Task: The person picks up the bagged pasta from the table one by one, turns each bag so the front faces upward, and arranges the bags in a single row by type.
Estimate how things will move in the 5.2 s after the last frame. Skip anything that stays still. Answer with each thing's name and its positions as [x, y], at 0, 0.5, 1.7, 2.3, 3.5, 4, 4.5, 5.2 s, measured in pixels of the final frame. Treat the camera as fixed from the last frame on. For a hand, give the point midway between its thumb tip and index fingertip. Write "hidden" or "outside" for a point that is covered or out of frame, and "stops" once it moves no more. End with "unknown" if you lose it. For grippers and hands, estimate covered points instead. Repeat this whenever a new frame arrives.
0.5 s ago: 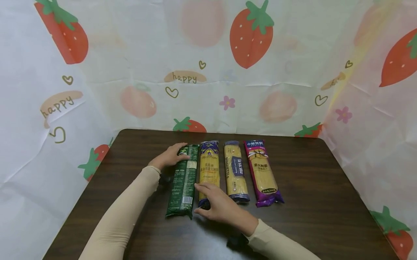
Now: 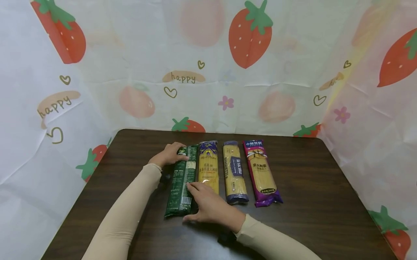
green pasta bag with red front label: [182, 181] [182, 180] [182, 181] [189, 175] [197, 167] [198, 164] stops
left hand: [186, 150] [187, 150] [183, 150] [186, 145] [188, 141] [188, 141] [186, 138] [180, 138]
right hand: [183, 195] [179, 195] [180, 192] [189, 188] [199, 182] [201, 177] [205, 171] [208, 169]

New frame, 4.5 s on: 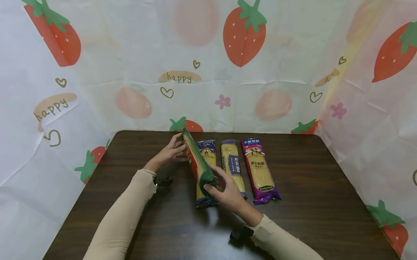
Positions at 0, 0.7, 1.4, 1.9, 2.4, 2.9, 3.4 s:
green pasta bag with red front label: [198, 162] [195, 162] [188, 164] [183, 166] [180, 171] stops
left hand: [184, 138] [178, 138] [174, 138] [177, 138] [179, 142] stops
right hand: [203, 170] [206, 168] [197, 175] [189, 180] [183, 185] stops

